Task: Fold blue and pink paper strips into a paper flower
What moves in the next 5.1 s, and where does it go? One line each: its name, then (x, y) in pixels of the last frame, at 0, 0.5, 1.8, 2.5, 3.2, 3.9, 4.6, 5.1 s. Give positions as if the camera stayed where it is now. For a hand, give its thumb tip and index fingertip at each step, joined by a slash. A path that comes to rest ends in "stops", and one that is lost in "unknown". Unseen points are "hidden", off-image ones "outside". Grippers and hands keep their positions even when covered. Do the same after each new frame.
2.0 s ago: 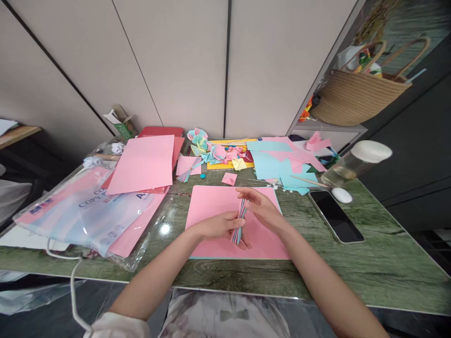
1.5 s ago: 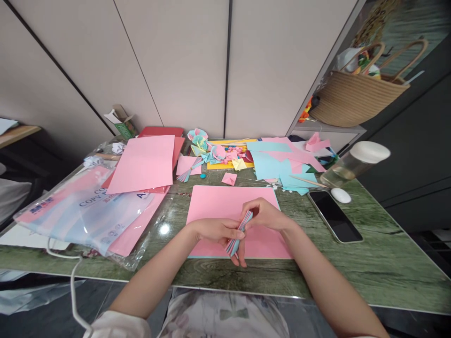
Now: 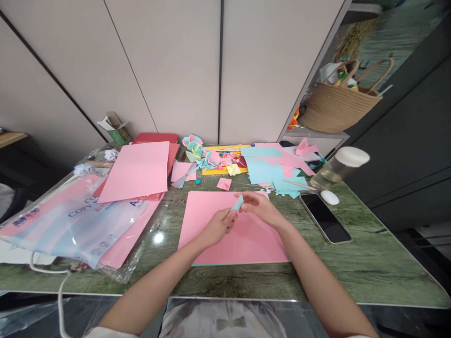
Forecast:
pleated blue and pink paper bundle: (235, 208) (225, 203) (223, 200) (226, 200) (231, 205) (231, 206) (239, 209) (238, 212)
thin white wire tie: hidden (266, 188) (281, 206) (280, 216) (282, 219) (267, 220) hidden hidden
left hand: (237, 211)/(234, 222) (228, 205)/(227, 212) (226, 201)/(227, 211) (226, 202)/(230, 213) (231, 206)/(234, 217) (231, 206)/(231, 218) (237, 218)/(240, 217) (238, 216)/(238, 216)
right hand: (244, 206)/(238, 197) (269, 183)/(268, 183) (304, 213)/(305, 209) (301, 223)/(300, 220) (302, 221)/(302, 219) (306, 227)/(337, 221) (238, 206)/(235, 197) (243, 203)/(234, 199)

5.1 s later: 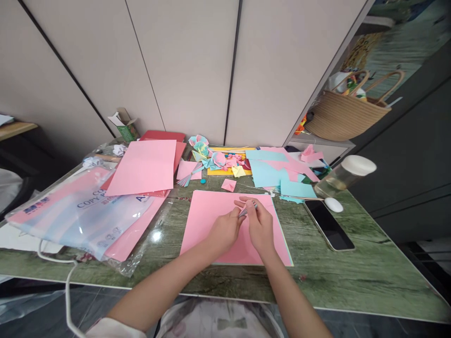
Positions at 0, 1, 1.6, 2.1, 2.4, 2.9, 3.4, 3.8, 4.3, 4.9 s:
pleated blue and pink paper bundle: (245, 212) (254, 229) (246, 233) (245, 220) (243, 212) (243, 211) (257, 247) (249, 228) (241, 206) (239, 208)
thin white wire tie: hidden hidden hidden hidden (247, 217) (247, 217) (252, 242) (279, 206) (243, 210) (243, 213)
left hand: (244, 217)/(243, 217) (254, 235)/(247, 243) (246, 235)/(242, 243) (243, 223)/(233, 226) (245, 215)/(236, 226) (241, 210)/(240, 226) (254, 248)/(245, 257) (240, 225)/(234, 235) (241, 207)/(238, 221) (237, 206)/(235, 221)
right hand: (251, 204)/(242, 200) (268, 227)/(267, 234) (250, 225)/(248, 224) (248, 222)/(246, 226) (259, 221)/(253, 222) (257, 224)/(250, 220) (262, 238)/(261, 246) (246, 221)/(243, 224) (251, 220)/(245, 214) (255, 219)/(246, 215)

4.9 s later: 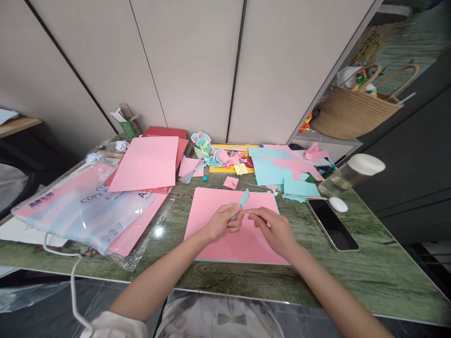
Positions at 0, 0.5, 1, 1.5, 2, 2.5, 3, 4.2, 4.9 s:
pleated blue and pink paper bundle: (241, 206) (250, 234) (247, 204) (240, 203) (250, 246) (245, 204) (239, 198) (242, 205) (248, 242)
thin white wire tie: (245, 211) (244, 210) (243, 209) (243, 208) (245, 238) (244, 222) (244, 206) (246, 216) hidden
left hand: (240, 204)/(237, 219) (247, 234)/(240, 244) (246, 209)/(241, 220) (237, 203)/(235, 219) (246, 245)/(240, 256) (243, 209)/(238, 222) (240, 203)/(238, 214) (239, 205)/(239, 223) (243, 242)/(234, 254)
right hand: (257, 217)/(248, 213) (255, 223)/(254, 228) (255, 216)/(250, 213) (254, 219)/(245, 213) (252, 233)/(254, 240) (252, 212)/(248, 217) (256, 212)/(253, 212) (256, 222)/(253, 227) (247, 227)/(251, 236)

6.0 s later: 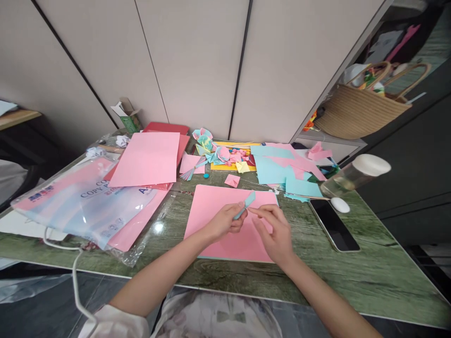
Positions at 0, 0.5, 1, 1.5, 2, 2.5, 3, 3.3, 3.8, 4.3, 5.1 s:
pleated blue and pink paper bundle: (245, 207) (246, 204) (246, 205) (246, 205) (244, 206) (245, 205) (250, 238) (252, 244) (255, 248) (258, 252) (260, 230)
thin white wire tie: (247, 208) (245, 208) (245, 207) (245, 206) (246, 215) (248, 226) (250, 238) (252, 244) (254, 248) (255, 252) (254, 226)
left hand: (244, 201)/(243, 217) (245, 202)/(242, 217) (244, 200)/(241, 218) (245, 202)/(242, 219) (243, 202)/(239, 221) (243, 200)/(240, 218) (252, 231)/(242, 246) (253, 239)/(239, 254) (248, 249)/(241, 257) (251, 253)/(237, 259) (257, 236)/(246, 244)
right hand: (256, 217)/(250, 208) (250, 210)/(248, 209) (250, 208)/(248, 208) (248, 209)/(247, 208) (247, 208)/(249, 209) (253, 200)/(249, 202) (251, 228)/(240, 227) (251, 233)/(247, 234) (255, 239)/(251, 242) (264, 244)/(257, 242) (269, 245)/(261, 238)

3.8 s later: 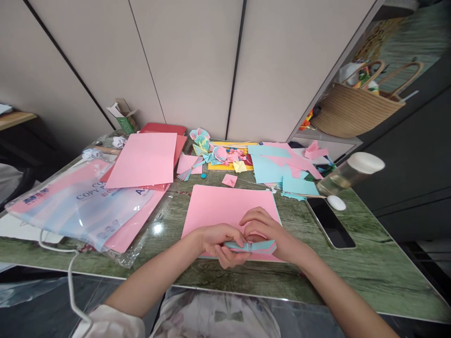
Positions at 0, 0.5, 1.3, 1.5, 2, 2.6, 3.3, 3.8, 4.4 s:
pleated blue and pink paper bundle: (250, 247) (253, 251) (256, 230) (254, 232) (255, 229) (254, 235) (256, 230) (258, 226) (256, 233)
thin white wire tie: (249, 247) (250, 251) (249, 226) (250, 230) (251, 228) (252, 235) (254, 230) (256, 229) (256, 236)
left hand: (244, 248)/(237, 256) (246, 253)/(232, 259) (252, 236)/(242, 243) (253, 234)/(241, 242) (252, 233)/(239, 242) (252, 241)/(238, 245) (255, 233)/(243, 242) (257, 230)/(247, 239) (253, 235)/(243, 240)
right hand: (251, 239)/(247, 241) (259, 243)/(252, 241) (265, 244)/(256, 237) (259, 238)/(253, 230) (254, 235)/(254, 222) (259, 245)/(252, 219) (260, 233)/(256, 232) (261, 235)/(258, 238) (263, 245)/(260, 242)

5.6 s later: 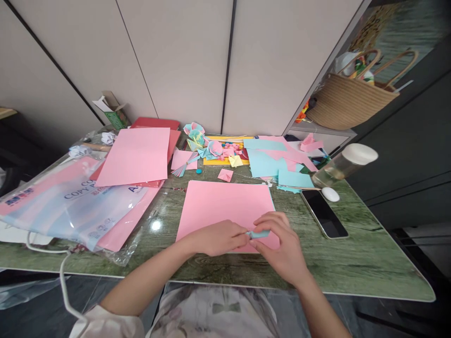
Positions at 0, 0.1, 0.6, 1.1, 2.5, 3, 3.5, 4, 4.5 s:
pleated blue and pink paper bundle: (254, 235) (252, 237) (248, 247) (248, 225) (245, 210) (234, 204) (233, 204) (232, 204) (237, 203)
thin white wire tie: (250, 235) (249, 237) (246, 246) (248, 225) (245, 210) (234, 204) (233, 204) (232, 204) (237, 204)
left hand: (248, 236)/(235, 245) (247, 239)/(234, 246) (239, 257)/(230, 256) (245, 228)/(245, 233) (239, 211)/(243, 201) (229, 194)/(229, 187) (231, 194)/(232, 187) (230, 194)/(231, 188) (235, 212)/(238, 198)
right hand: (254, 240)/(255, 234) (253, 242)/(253, 236) (247, 250)/(247, 247) (247, 229)/(247, 229) (250, 216)/(247, 213) (241, 206)/(237, 205) (236, 209)/(234, 215) (236, 208)/(233, 215) (242, 210)/(241, 206)

